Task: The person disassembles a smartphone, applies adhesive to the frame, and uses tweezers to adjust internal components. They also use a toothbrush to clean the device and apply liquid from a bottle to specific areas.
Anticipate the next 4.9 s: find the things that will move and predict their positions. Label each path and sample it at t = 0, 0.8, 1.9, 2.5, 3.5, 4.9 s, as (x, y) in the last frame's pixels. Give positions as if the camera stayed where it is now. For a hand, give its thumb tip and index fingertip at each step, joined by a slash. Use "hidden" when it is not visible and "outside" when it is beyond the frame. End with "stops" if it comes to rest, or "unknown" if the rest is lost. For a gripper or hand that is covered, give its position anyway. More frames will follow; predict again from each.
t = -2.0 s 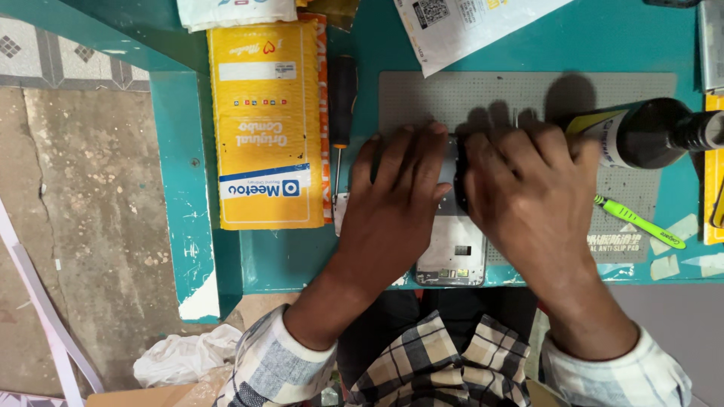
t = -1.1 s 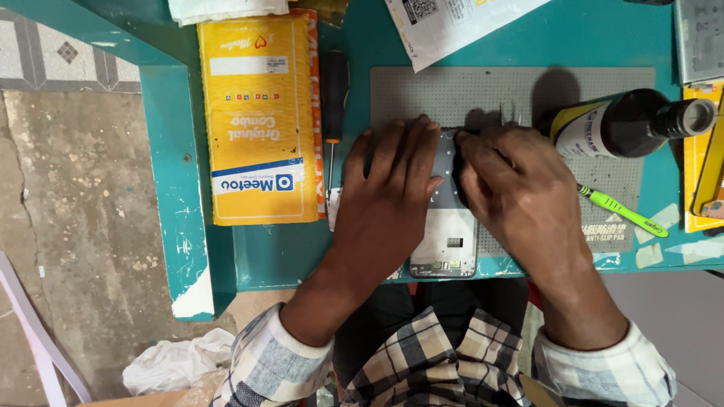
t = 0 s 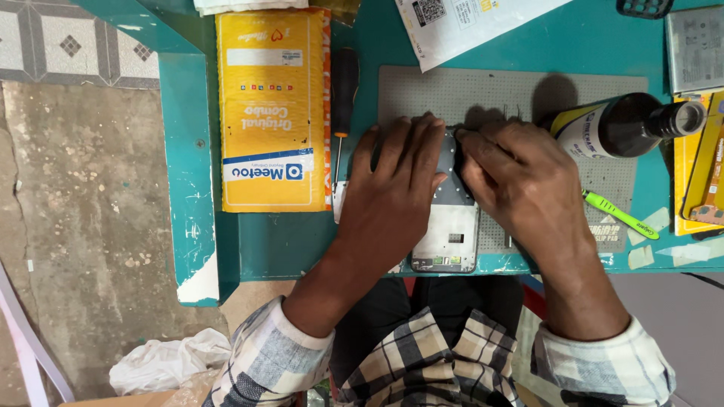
right hand: (468, 153)/(465, 136) (474, 149)/(468, 139) (471, 153)/(467, 136) (467, 154)/(464, 138) (481, 142)/(473, 128) (467, 164)/(463, 138)

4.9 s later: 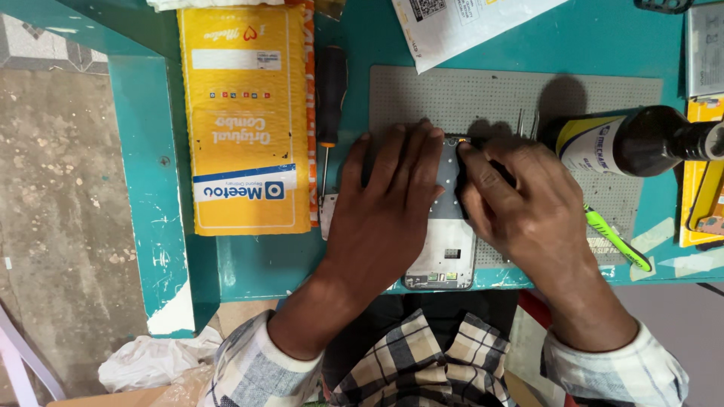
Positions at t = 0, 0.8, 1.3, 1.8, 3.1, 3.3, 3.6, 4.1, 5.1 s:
left hand: (440, 189)/(431, 133) (442, 191)/(433, 133) (442, 184)/(454, 136) (434, 182)/(454, 151) (443, 176)/(446, 141) (447, 184)/(443, 145) (447, 180)/(472, 138) (445, 184)/(461, 134) (450, 176)/(476, 141)
right hand: (471, 177)/(467, 151) (476, 162)/(472, 146) (478, 164)/(474, 147) (476, 170)/(475, 148) (475, 166)/(475, 148) (474, 168)/(474, 149) (477, 169)/(477, 146) (473, 162)/(472, 139) (476, 170)/(475, 151)

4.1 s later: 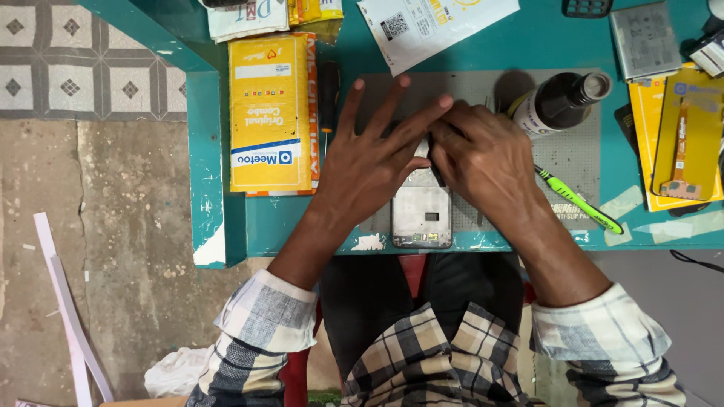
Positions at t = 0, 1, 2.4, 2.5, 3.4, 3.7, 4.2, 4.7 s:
left hand: (422, 165)/(427, 120) (423, 154)/(437, 122) (423, 160)/(453, 117) (424, 160)/(452, 119) (416, 168)/(423, 133) (415, 167)/(413, 141) (422, 173)/(423, 137) (419, 172)/(417, 137)
right hand: (441, 143)/(434, 122) (441, 146)/(435, 128) (438, 145)/(436, 130) (438, 145)/(438, 132) (440, 162)/(431, 138) (438, 158)/(430, 132) (435, 152)/(426, 134) (510, 225)/(506, 203)

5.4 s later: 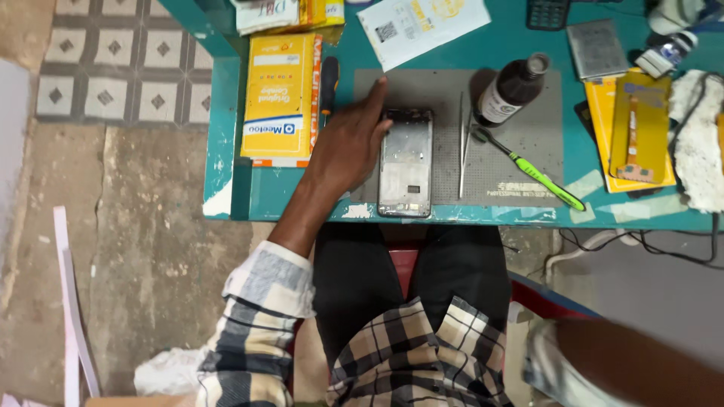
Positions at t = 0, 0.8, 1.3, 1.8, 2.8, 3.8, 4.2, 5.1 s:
opened smartphone frame: (406, 163) (420, 151) (409, 144) (413, 145) (413, 145) (409, 151) (410, 148) (408, 135)
dark bottle with label: (510, 90) (510, 90) (510, 90) (510, 90) (543, 7) hidden hidden hidden
metal tweezers: (465, 145) (465, 145) (465, 145) (465, 145) (465, 145) (510, 99) (508, 152) (491, 191)
left hand: (390, 129)/(382, 80) (384, 225)/(404, 95) (396, 215)/(399, 82) (413, 215)/(408, 83) (410, 219)/(419, 87) (404, 223)/(405, 89) (408, 221)/(418, 95) (416, 207)/(408, 81)
right hand: (510, 174)/(524, 140) (439, 232)/(450, 196) (419, 219)/(433, 181) (424, 209)/(432, 192) (520, 24)/(558, 1) (516, 133)/(508, 115) (471, 185)/(491, 173) (453, 204)/(457, 190)

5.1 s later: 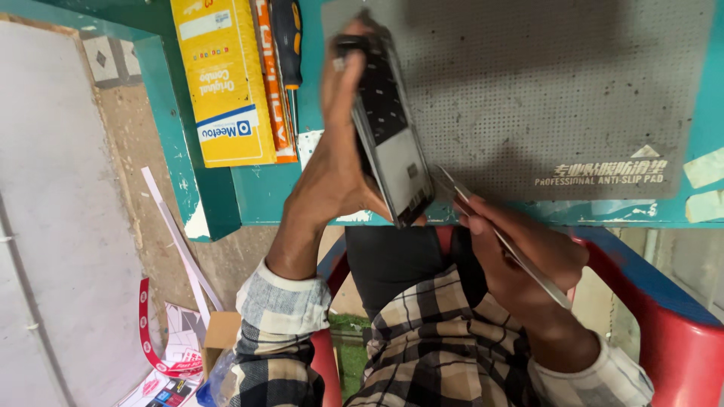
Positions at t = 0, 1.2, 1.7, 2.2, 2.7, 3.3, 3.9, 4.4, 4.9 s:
opened smartphone frame: (387, 133) (358, 175) (350, 176) (356, 171) (361, 170) (363, 170) (370, 169) (357, 168) (363, 178)
metal tweezers: (503, 237) (497, 234) (472, 235) (456, 217) (450, 196) (465, 229) (468, 198) (460, 185) (462, 209)
left hand: (426, 213)/(352, 67) (392, 219)/(347, 206) (398, 212)/(332, 201) (399, 215)/(343, 198) (403, 215)/(352, 194) (406, 216)/(359, 197) (413, 217)/(372, 196) (407, 213)/(361, 198) (409, 223)/(360, 207)
right hand: (470, 217)/(478, 195) (466, 215)/(469, 192) (445, 213)/(447, 191) (431, 199)/(437, 171) (428, 185)/(432, 155) (438, 204)/(441, 173) (440, 185)/(440, 154) (434, 179)/(433, 147) (440, 198)/(439, 168)

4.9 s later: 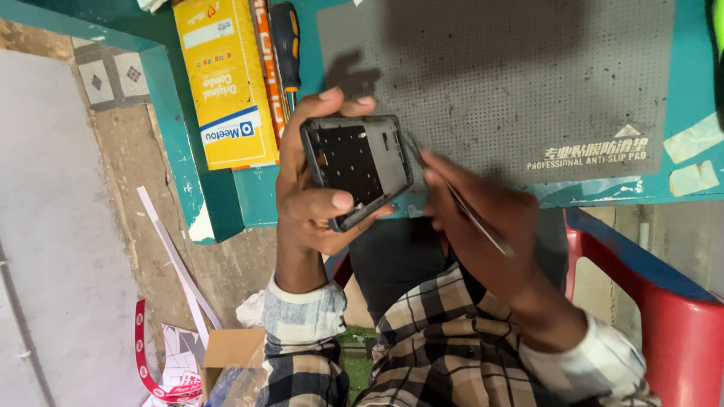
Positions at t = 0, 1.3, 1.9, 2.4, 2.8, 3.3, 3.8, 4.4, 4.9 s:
opened smartphone frame: (356, 167) (354, 157) (325, 161) (327, 139) (365, 153) (341, 171) (355, 171) (309, 212) (285, 246)
green and black toothbrush: (720, 45) hidden outside (535, 185) (411, 314) (382, 329) (375, 325) (454, 320) (417, 335)
metal tweezers: (455, 196) (525, 218) (472, 139) stops
left hand: (404, 212)/(354, 193) (382, 199)/(302, 165) (252, 149)/(307, 77) (268, 125)/(332, 99) (308, 145)/(384, 140) (293, 174)/(377, 151) (287, 185)/(386, 160) (256, 250)/(348, 183) (263, 307)/(290, 198)
right hand: (433, 188)/(430, 158) (480, 204)/(478, 173) (697, 13)/outside unknown

